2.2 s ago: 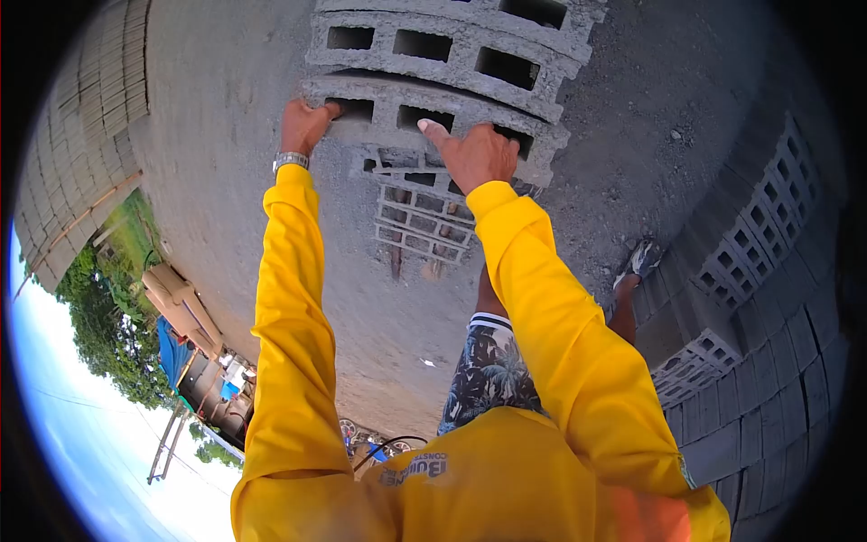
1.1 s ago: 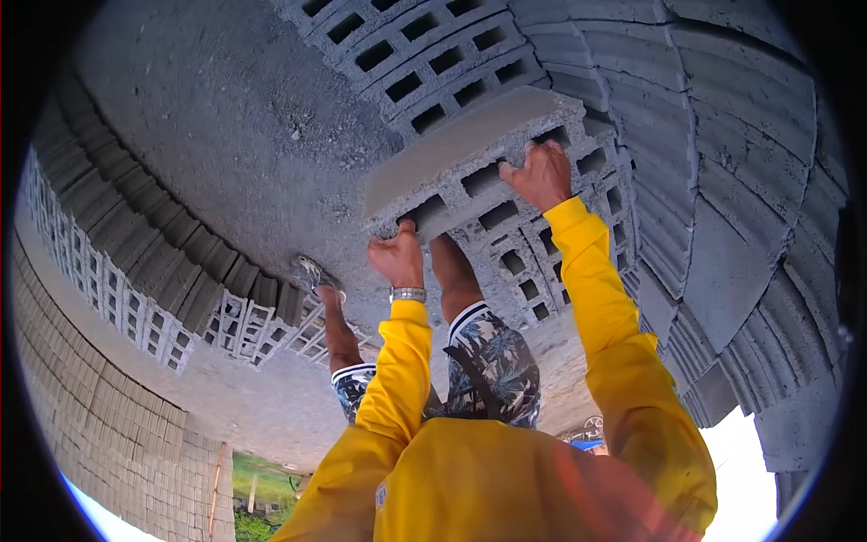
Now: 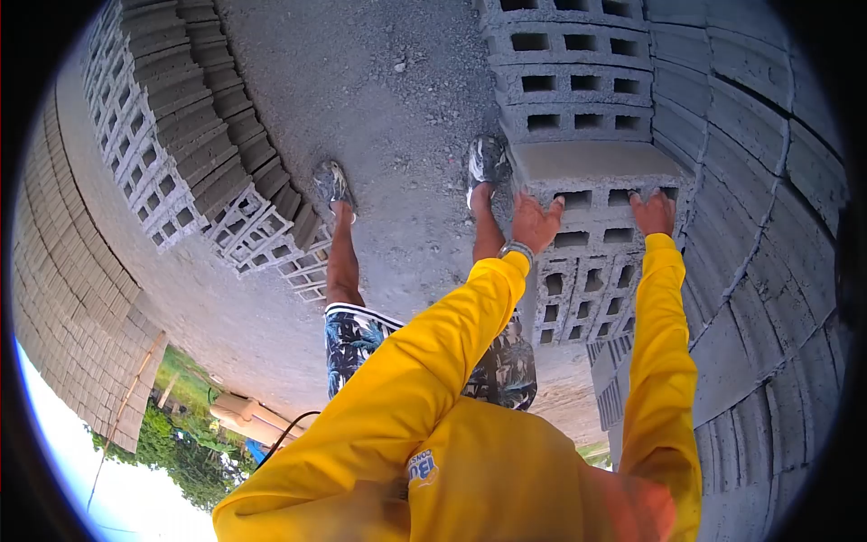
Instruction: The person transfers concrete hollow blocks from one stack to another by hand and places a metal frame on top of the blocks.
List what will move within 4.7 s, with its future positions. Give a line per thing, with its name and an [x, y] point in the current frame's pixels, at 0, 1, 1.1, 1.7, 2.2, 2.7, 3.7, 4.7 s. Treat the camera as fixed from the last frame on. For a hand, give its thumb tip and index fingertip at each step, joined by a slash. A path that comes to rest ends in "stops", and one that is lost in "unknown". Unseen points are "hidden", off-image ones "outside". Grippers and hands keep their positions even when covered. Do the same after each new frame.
gray concrete hollow block: [606, 187] [619, 202] stops
gray concrete hollow block: [183, 220] [178, 222] [178, 226] [248, 224] [552, 128] [617, 141] stops
left hand: [557, 204]/[525, 186] [161, 235]/[161, 235] [157, 241]/[159, 245] [204, 271]/[202, 271] [454, 150]/[430, 168] [546, 151]/[521, 159] [149, 252]/[150, 255] [145, 242]/[146, 244]
right hand: [635, 195]/[655, 190] [166, 243]/[185, 233] [167, 235]/[188, 230] [263, 226]/[283, 220] [586, 140]/[605, 148] [640, 154]/[653, 160] [183, 199]/[193, 187] [197, 186]/[216, 178]

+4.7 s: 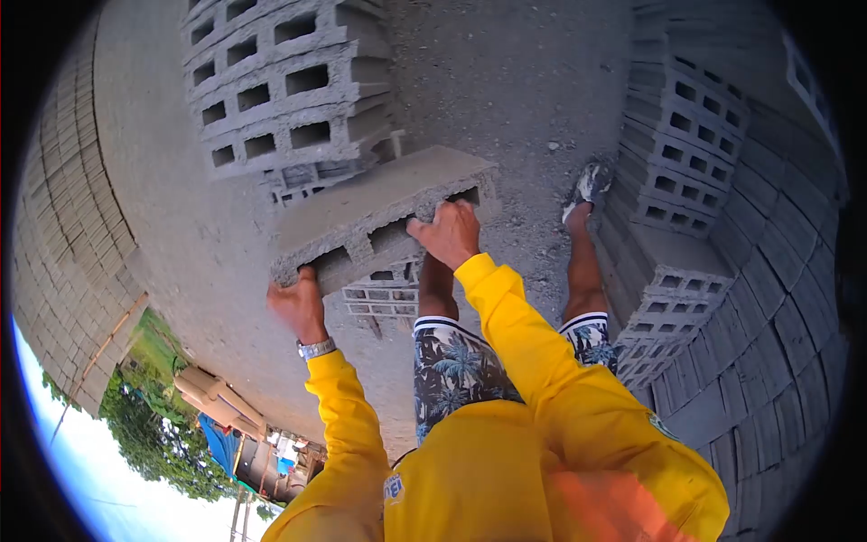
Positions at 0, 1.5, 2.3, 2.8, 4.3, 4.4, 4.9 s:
gray concrete hollow block: [383, 221] [699, 249] [694, 266] stops
gray concrete hollow block: [264, 146] hidden [269, 144] [301, 158] [709, 220] [709, 222] [709, 235]
left hand: [305, 266]/[291, 263] [648, 249]/[633, 232] [219, 154]/[201, 161] [229, 192]/[220, 208] [697, 217]/[672, 205] [699, 216]/[676, 201] [491, 167]/[480, 160]
right hand: [414, 223]/[436, 221] [721, 260]/[729, 260] [265, 163]/[290, 149] [310, 159]/[341, 156] [729, 233]/[733, 239] [727, 232]/[733, 235] [712, 185]/[713, 184]

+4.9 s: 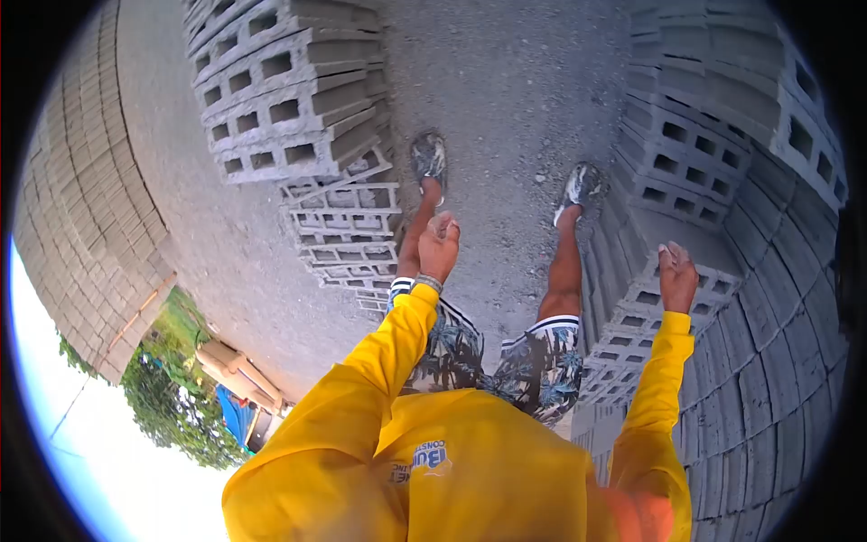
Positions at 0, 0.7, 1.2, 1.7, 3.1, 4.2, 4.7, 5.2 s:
gray concrete hollow block: [266, 160] [272, 157] [325, 182] [651, 225] [708, 251] stops
gray concrete hollow block: [251, 122] [251, 122] [251, 122] [251, 122] [251, 122] [296, 137] [623, 168] [731, 212]
left hand: [452, 223]/[446, 213] [239, 163]/[237, 163] [266, 225]/[256, 242] [582, 219]/[554, 211] [288, 180]/[284, 180] [242, 186]/[233, 203] [526, 178]/[496, 182] [685, 198]/[665, 196]
right hand: [665, 248]/[672, 244] [266, 165]/[293, 169] [352, 183]/[376, 177] [672, 237]/[682, 243] [493, 161]/[504, 151] [327, 139]/[355, 137] [646, 191]/[657, 201] [741, 226]/[745, 235]

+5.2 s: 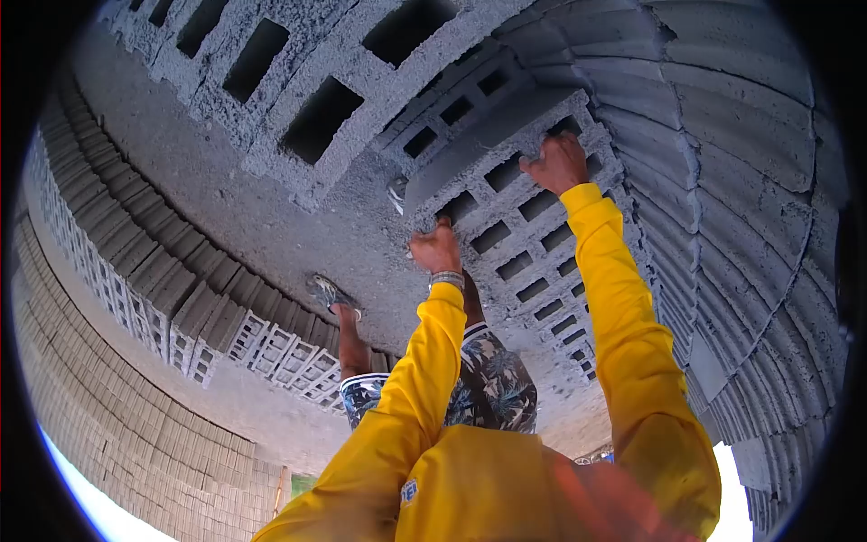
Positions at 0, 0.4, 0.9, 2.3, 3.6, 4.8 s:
gray concrete hollow block: [201, 369] [201, 369] [201, 369] [223, 364] [476, 122] [474, 123]
left hand: [441, 217]/[429, 232] [451, 210]/[431, 216] [292, 347]/[292, 343] [224, 401]/[229, 408] [409, 176]/[402, 195] [297, 232]/[306, 230]
right hand: [525, 158]/[544, 155] [527, 156]/[547, 152] [344, 292]/[355, 274] [235, 359]/[242, 349] [495, 110]/[512, 107] [497, 107]/[512, 92]

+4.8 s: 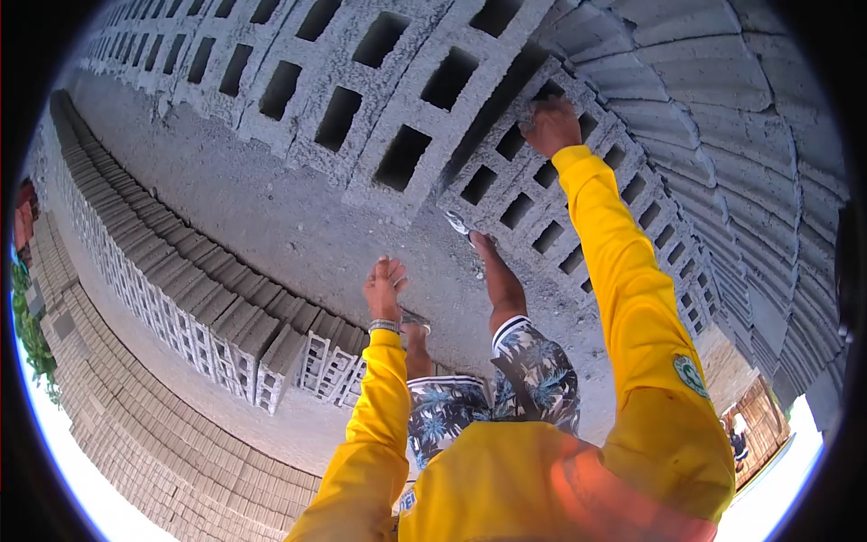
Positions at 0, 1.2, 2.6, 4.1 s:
gray concrete hollow block: [511, 142] hidden hidden [446, 93]
gray concrete hollow block: [450, 79] [450, 79] [449, 84] [559, 201]
left hand: [382, 259]/[388, 258] [412, 358]/[418, 352] [394, 177]/[396, 197] [417, 154]/[415, 175]
right hand: [525, 125]/[534, 109] [397, 345]/[403, 334] [458, 51]/[478, 38] [456, 80]/[466, 68]

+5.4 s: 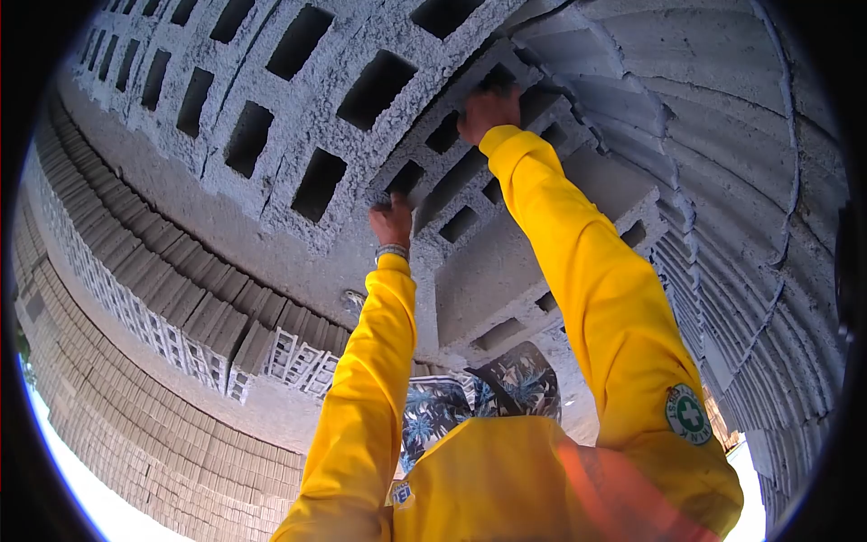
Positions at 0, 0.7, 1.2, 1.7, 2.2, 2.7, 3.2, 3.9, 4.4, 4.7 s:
gray concrete hollow block: [444, 133] [470, 116] stops
gray concrete hollow block: [535, 271] [535, 271] [535, 271] [541, 262] [473, 197] [468, 162] stops
left hand: [396, 195]/[389, 209] [394, 199]/[391, 207] [446, 358]/[444, 342] [477, 336]/[473, 327] [397, 296]/[403, 316] [383, 255]/[395, 291] [357, 307]/[362, 274] [282, 441]/[292, 440] [304, 452]/[308, 441] [314, 451]/[317, 440]
right hand: [463, 119]/[474, 109] [461, 107]/[488, 86] [572, 288]/[604, 261] [579, 272]/[598, 254] [504, 187]/[528, 163] [491, 135]/[516, 120] [486, 173]/[527, 126] [486, 415]/[489, 414] [469, 405]/[473, 390] [507, 354]/[512, 352]

